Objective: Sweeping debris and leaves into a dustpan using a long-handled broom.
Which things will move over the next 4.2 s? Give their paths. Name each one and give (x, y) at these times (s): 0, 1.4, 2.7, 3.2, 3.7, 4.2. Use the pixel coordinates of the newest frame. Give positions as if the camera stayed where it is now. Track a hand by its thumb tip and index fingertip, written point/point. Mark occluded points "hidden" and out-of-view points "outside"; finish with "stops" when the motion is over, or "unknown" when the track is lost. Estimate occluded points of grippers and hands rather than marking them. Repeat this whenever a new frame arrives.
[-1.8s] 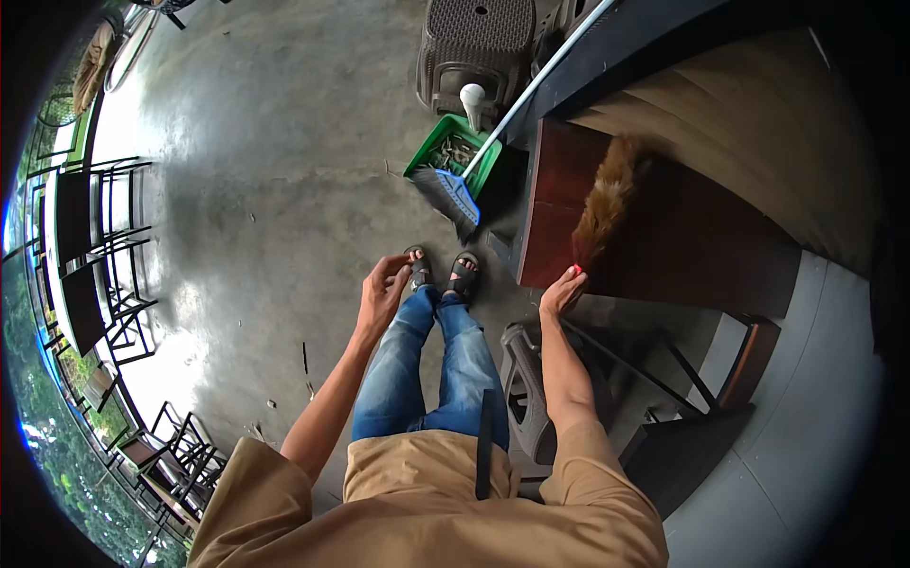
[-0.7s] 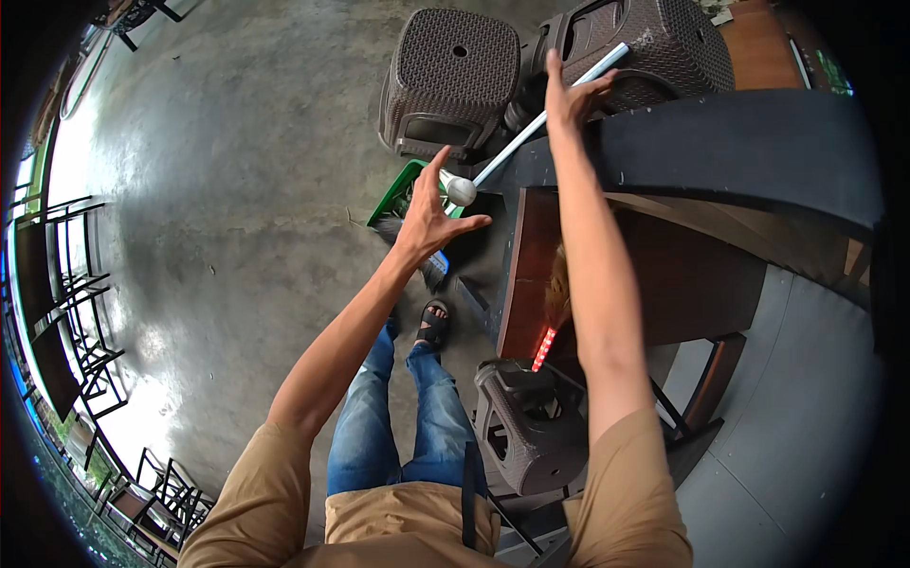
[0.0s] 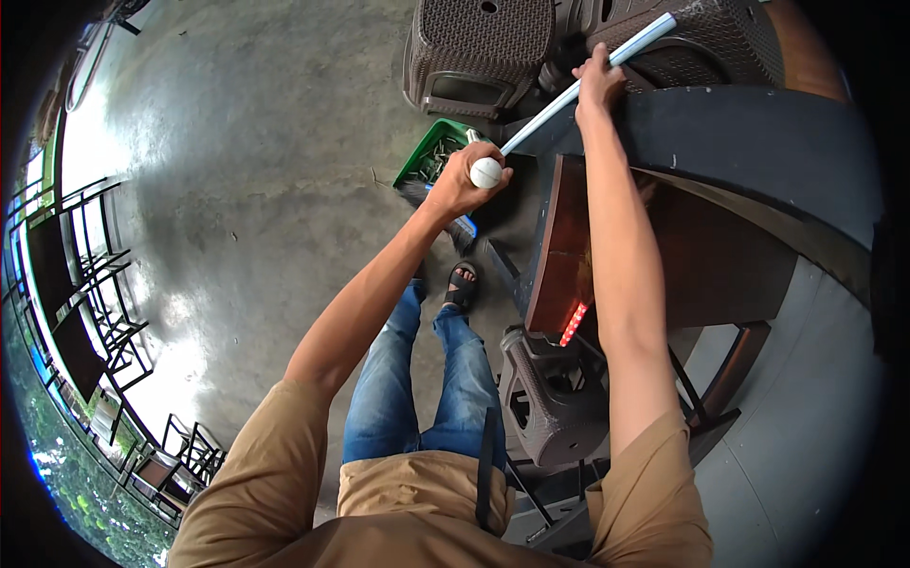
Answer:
green long-handled dustpan: (441, 159) (443, 144) (420, 271) (427, 316) (420, 311) (424, 322)
blue long-handled broom: (529, 129) (375, 313) (316, 399) (312, 420) (306, 401) (280, 408)
left hand: (511, 175)/(498, 166) (439, 110)/(454, 101) (363, 326)/(360, 322) (400, 395)/(393, 387) (422, 391)/(418, 387) (428, 409)/(424, 402)
right hand: (597, 48)/(586, 64) (329, 428)/(343, 425) (259, 407)/(252, 393) (289, 440)/(292, 437) (269, 426)/(271, 422) (271, 428)/(269, 422)

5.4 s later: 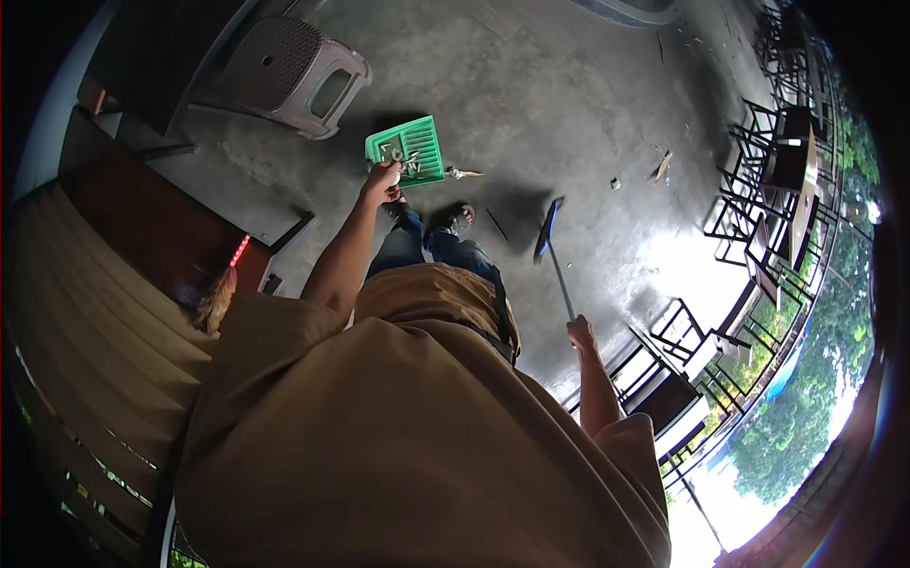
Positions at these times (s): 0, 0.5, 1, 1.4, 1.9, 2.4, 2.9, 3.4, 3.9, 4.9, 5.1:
green long-handled dustpan: (404, 153) (398, 150) (393, 143) (392, 143) (411, 115) (424, 77) (426, 39) (434, 19) (448, 71) (440, 50) (436, 42)
blue long-handled broom: (559, 273) (490, 216) (489, 160) (470, 161) (522, 82) (499, 6) outside outside outside outside outside
left hand: (399, 163)/(398, 172) (415, 155)/(408, 164) (390, 156)/(392, 160) (397, 153)/(400, 161) (392, 159)/(404, 164) (423, 119)/(435, 126) (464, 95)/(466, 94) (481, 62)/(486, 63) (507, 47)/(500, 64) (484, 39)/(483, 55) (479, 42)/(480, 57)
right hand: (569, 322)/(574, 324) (521, 285)/(528, 284) (547, 239)/(556, 234) (540, 241)/(549, 233) (569, 149)/(571, 157) (547, 40)/(550, 51) outside outside outside outside outside

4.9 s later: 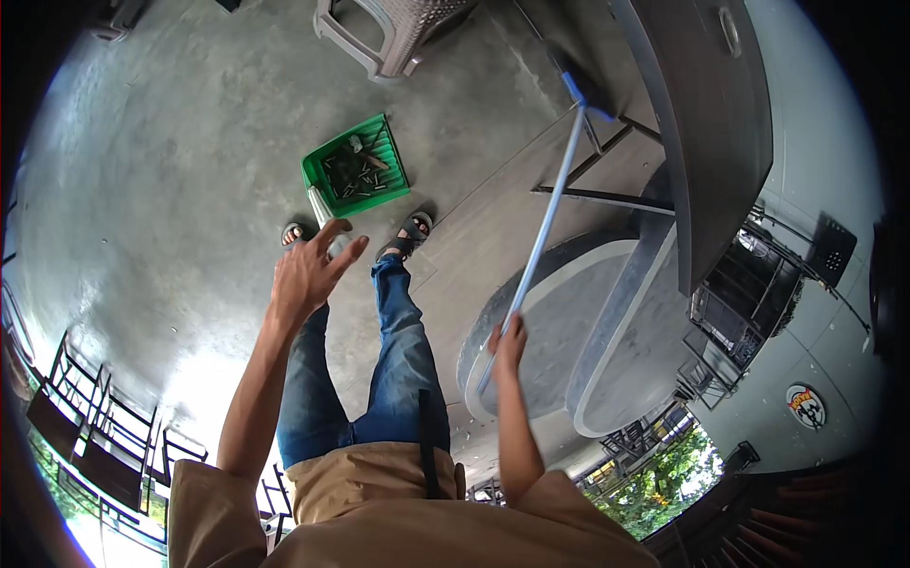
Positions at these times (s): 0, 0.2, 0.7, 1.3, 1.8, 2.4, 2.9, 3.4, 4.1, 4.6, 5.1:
green long-handled dustpan: (354, 170) (372, 165) (414, 159) (415, 172) (405, 188) (417, 206) (477, 243) (537, 228) (577, 218) stops
blue long-handled broom: (555, 199) (592, 155) (592, 165) (578, 232) (515, 242) (465, 335) (545, 347) (614, 314) (671, 207) (610, 261) (639, 261)
left hand: (362, 243)/(344, 237) (356, 236)/(342, 231) (348, 234)/(338, 228) (325, 237)/(326, 230) (322, 240)/(325, 231) (342, 230)/(343, 227) (381, 262)/(384, 255) (451, 257)/(448, 246) (546, 320)/(530, 301) (550, 331)/(536, 313) (546, 298)/(531, 282)
right hand: (517, 313)/(505, 323) (577, 205)/(564, 214) (587, 190)/(585, 191) (556, 328)/(557, 316) (481, 321)/(483, 309) (441, 431)/(445, 419) (495, 426)/(500, 417) (570, 378)/(571, 370) (657, 227)/(652, 226) (591, 323)/(580, 318) (614, 312)/(608, 306)

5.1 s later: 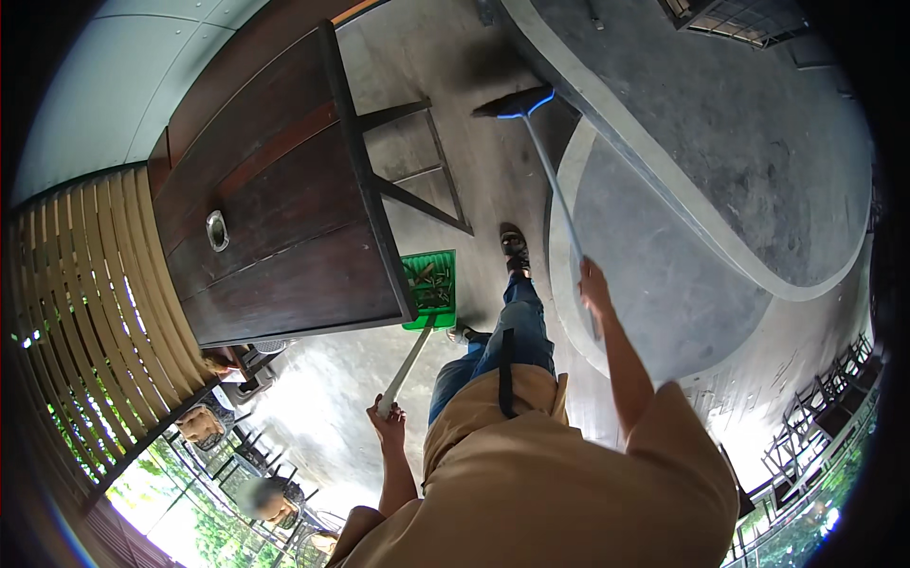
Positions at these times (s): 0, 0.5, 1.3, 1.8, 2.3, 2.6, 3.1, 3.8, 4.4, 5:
green long-handled dustpan: (429, 291) (411, 308) (419, 356) (424, 366) (410, 377) (412, 382) (414, 386) (426, 368) (411, 379) (411, 381)
blue long-handled broom: (553, 182) (537, 267) (538, 281) (522, 374) (502, 397) (498, 417) (513, 406) (514, 397) (494, 401) (481, 414)
left hand: (374, 404)/(381, 394) (373, 391)/(379, 381) (389, 428)/(394, 417) (387, 409)/(394, 402) (390, 404)/(396, 398) (394, 398)/(400, 395) (408, 393)/(411, 388) (425, 377)/(425, 367) (423, 386)/(422, 377) (425, 384)/(425, 376)
right hand: (583, 263)/(582, 257) (549, 326)/(546, 325) (551, 332)/(551, 325) (542, 426)/(545, 412) (521, 442)/(524, 428) (516, 460)/(520, 447) (559, 466)/(567, 455) (547, 445)/(555, 443) (539, 463)/(547, 457) (537, 466)/(543, 462)

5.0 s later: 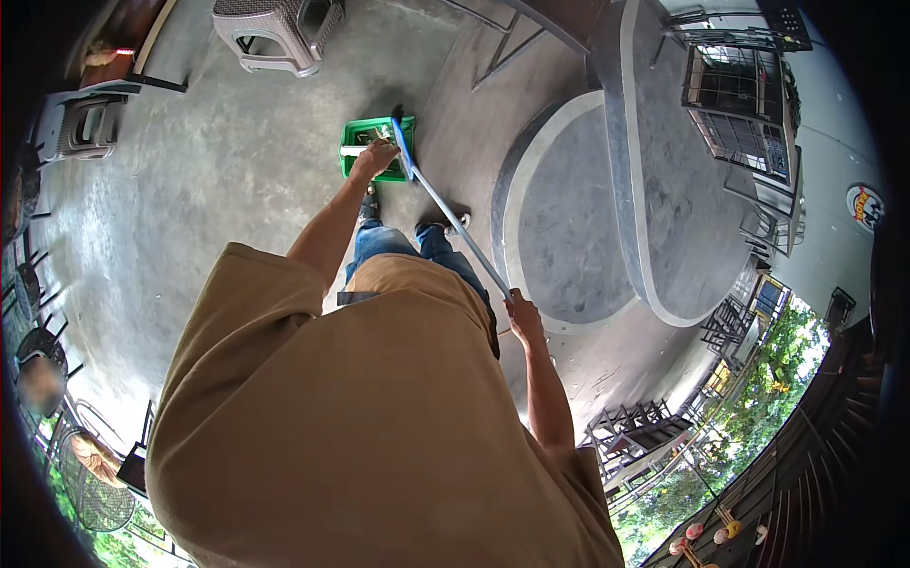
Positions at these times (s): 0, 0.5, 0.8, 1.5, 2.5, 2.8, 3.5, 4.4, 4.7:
green long-handled dustpan: (375, 149) (380, 149) (382, 149) (388, 156) (389, 158) (400, 167) (353, 205) (212, 247) (165, 252)
blue long-handled broom: (452, 219) (482, 196) (454, 210) (480, 222) (466, 226) (491, 219) (503, 195) (268, 166) (187, 150)
left hand: (399, 156)/(396, 152) (396, 150)/(387, 144) (397, 151)/(390, 149) (390, 170)/(384, 161) (400, 160)/(388, 149) (365, 179)/(367, 177) (314, 282)/(318, 272) (222, 336)/(228, 325) (184, 349)/(189, 337)
right hand: (507, 300)/(514, 298) (502, 267)/(510, 267) (492, 287)/(500, 285) (489, 291)/(496, 292) (497, 301)/(503, 302) (527, 304)/(527, 303) (526, 254)/(531, 262) (330, 205)/(342, 210) (235, 163)/(247, 166)

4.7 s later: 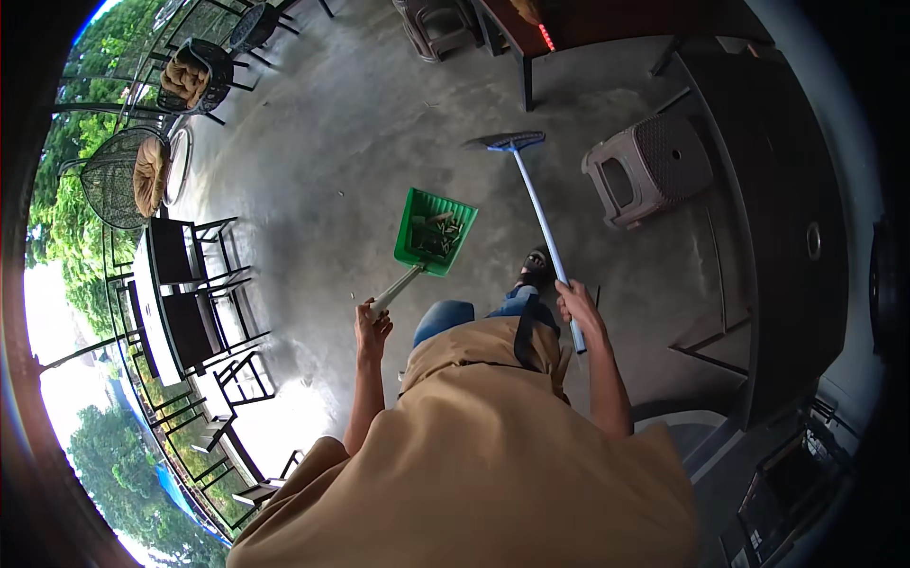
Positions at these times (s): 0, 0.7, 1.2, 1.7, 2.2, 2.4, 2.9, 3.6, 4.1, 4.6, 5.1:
green long-handled dustpan: (434, 233) (390, 132) (380, 120) (401, 122) (403, 122) (401, 121) (402, 121) (404, 122) (405, 126) (405, 125) (397, 119)
blue long-handled broom: (540, 216) (448, 103) (486, 167) (487, 170) (504, 179) (516, 155) (464, 146) (472, 140) (437, 137) (475, 174) (480, 165)
left hand: (366, 305)/(375, 299) (315, 195)/(326, 195) (327, 158)/(334, 160) (348, 140)/(355, 143) (367, 127)/(372, 131) (380, 124)/(384, 128) (400, 119)/(401, 126) (400, 120)/(402, 126) (392, 123)/(395, 127) (385, 130)/(389, 134) (361, 132)/(368, 137)
right hand: (557, 280)/(559, 289) (461, 133)/(466, 144) (493, 231)/(499, 241) (490, 233)/(491, 246) (504, 259)/(510, 272) (524, 223)/(534, 231) (476, 201)/(485, 205) (485, 198)/(494, 201) (467, 220)/(478, 221) (481, 282)/(489, 294) (487, 269)/(492, 284)

